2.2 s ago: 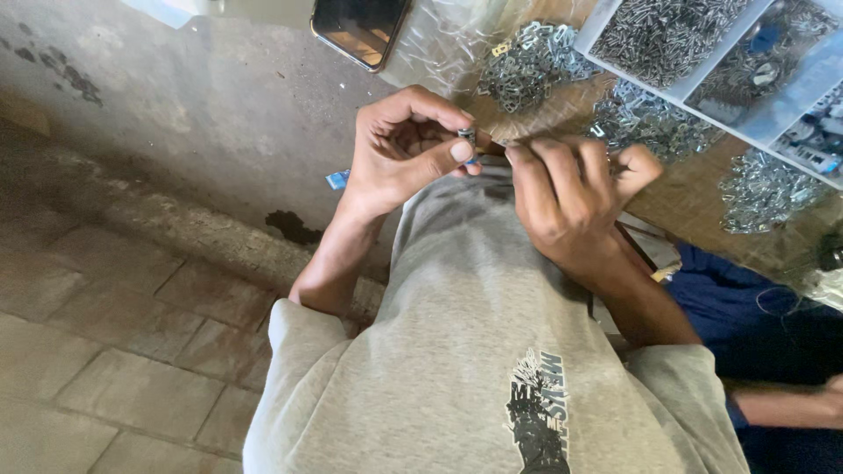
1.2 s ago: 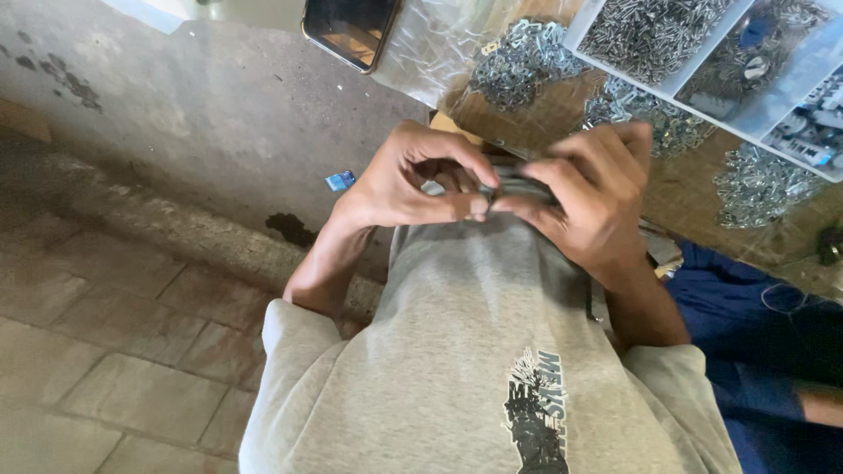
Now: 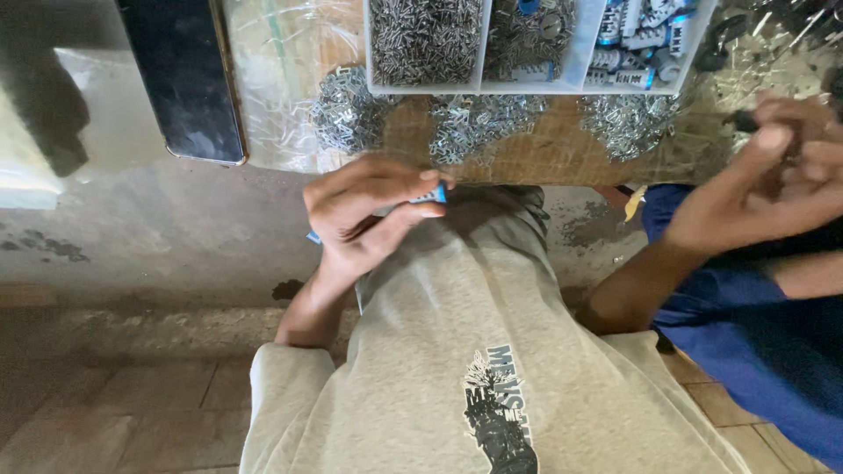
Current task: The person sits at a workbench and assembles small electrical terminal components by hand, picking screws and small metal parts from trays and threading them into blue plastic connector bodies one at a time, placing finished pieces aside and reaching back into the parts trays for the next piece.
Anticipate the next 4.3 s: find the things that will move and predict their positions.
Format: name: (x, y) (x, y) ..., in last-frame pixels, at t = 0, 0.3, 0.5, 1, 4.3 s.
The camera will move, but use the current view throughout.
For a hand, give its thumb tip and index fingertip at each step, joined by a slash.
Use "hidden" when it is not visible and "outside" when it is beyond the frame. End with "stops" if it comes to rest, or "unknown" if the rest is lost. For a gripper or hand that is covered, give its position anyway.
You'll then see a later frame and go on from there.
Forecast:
gray lock cylinder with blue cap: (429, 195) (480, 214) (495, 211) outside hidden
key with black head: (743, 121) (713, 121) (697, 121) (644, 120) hidden
left hand: (437, 212)/(431, 187) (483, 227)/(474, 201) (489, 224)/(482, 200) (453, 202)/(427, 167) (334, 81)/(325, 50)
right hand: (749, 134)/(790, 129) (501, 202)/(498, 182) (501, 197)/(491, 176) (727, 155)/(630, 112) (488, 73)/(494, 37)

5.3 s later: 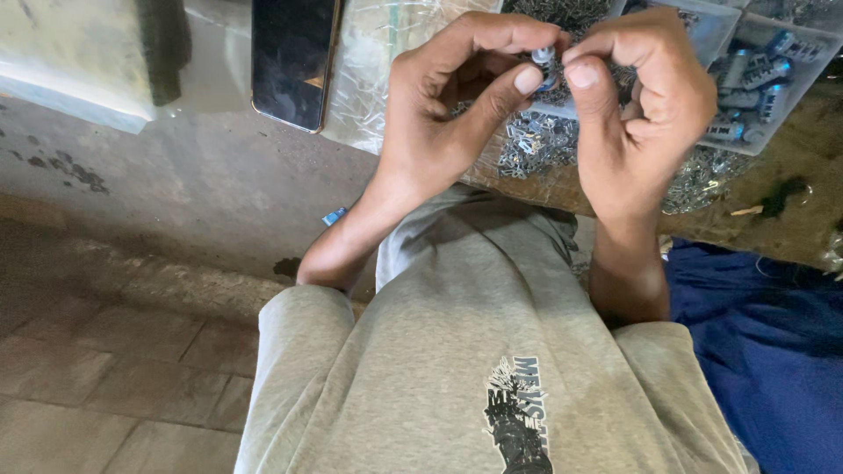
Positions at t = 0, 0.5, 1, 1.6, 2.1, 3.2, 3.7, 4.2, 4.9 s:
gray lock cylinder with blue cap: (544, 66) (556, 77) (542, 82) (540, 86) (544, 87) (536, 94) (525, 94) (519, 73) (540, 76)
left hand: (531, 78)/(535, 46) (541, 91)/(542, 54) (526, 96)/(529, 60) (530, 93)/(538, 60) (537, 98)/(544, 65) (519, 105)/(522, 71) (515, 104)/(512, 75) (511, 84)/(506, 53) (530, 89)/(536, 61)
right hand: (572, 53)/(582, 64) (589, 44)/(588, 66) (594, 50)/(590, 78) (550, 86)/(566, 82) (553, 95)/(565, 91) (556, 93)/(570, 93) (559, 87)/(590, 73) (578, 60)/(586, 53) (560, 80)/(573, 80)

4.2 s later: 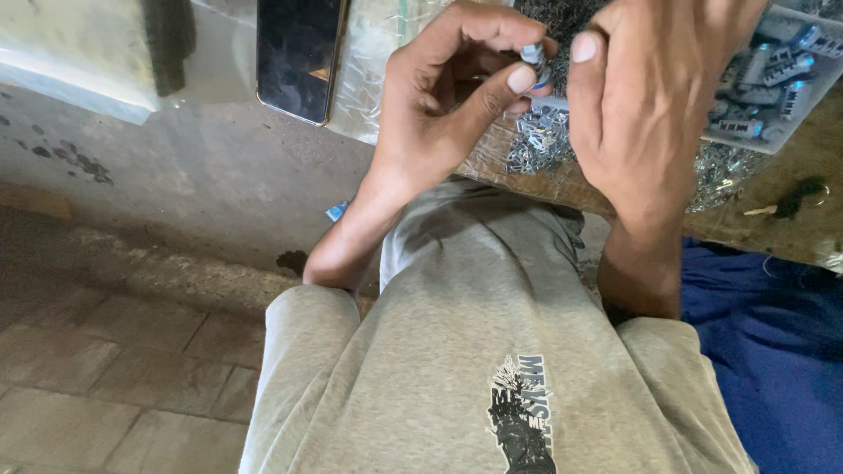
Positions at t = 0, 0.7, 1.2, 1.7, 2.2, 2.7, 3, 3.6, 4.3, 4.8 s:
gray lock cylinder with blue cap: (536, 65) (559, 68) (556, 71) (546, 63) (564, 32) (558, 57) (595, 156) (601, 220) (601, 260) (600, 218)
left hand: (527, 77)/(523, 44) (548, 82)/(556, 52) (546, 92)/(550, 54) (529, 67)/(537, 34) (545, 47)/(539, 29) (547, 62)/(541, 41) (581, 160)/(580, 132) (588, 222)/(604, 200) (590, 260)/(608, 244) (596, 227)/(608, 211)
right hand: (597, 52)/(605, 45) (579, 72)/(593, 72) (566, 68)/(592, 79) (665, 103)/(689, 50) (690, 131)/(697, 127) (709, 197)/(709, 186) (642, 198)/(669, 170) (628, 221)/(644, 225) (591, 258)/(626, 247) (614, 218)/(663, 190)

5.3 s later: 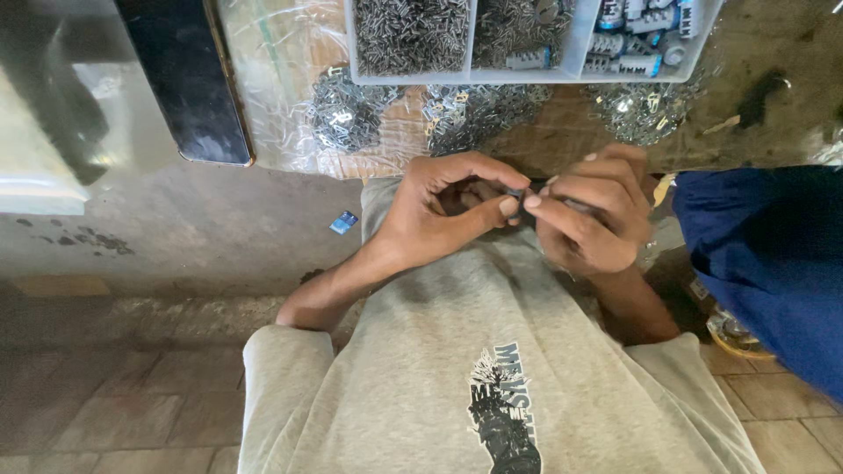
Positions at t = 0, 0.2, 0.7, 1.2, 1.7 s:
gray lock cylinder with blue cap: (516, 199) (515, 196) (517, 201) (515, 196) (514, 239)
left hand: (511, 206)/(521, 183) (512, 205)/(521, 181) (516, 212)/(523, 194) (511, 206)/(520, 185) (499, 248)/(511, 227)
right hand: (533, 195)/(536, 203) (520, 197)/(537, 219) (539, 179)/(583, 130) (551, 191)/(565, 201) (508, 246)/(543, 232)

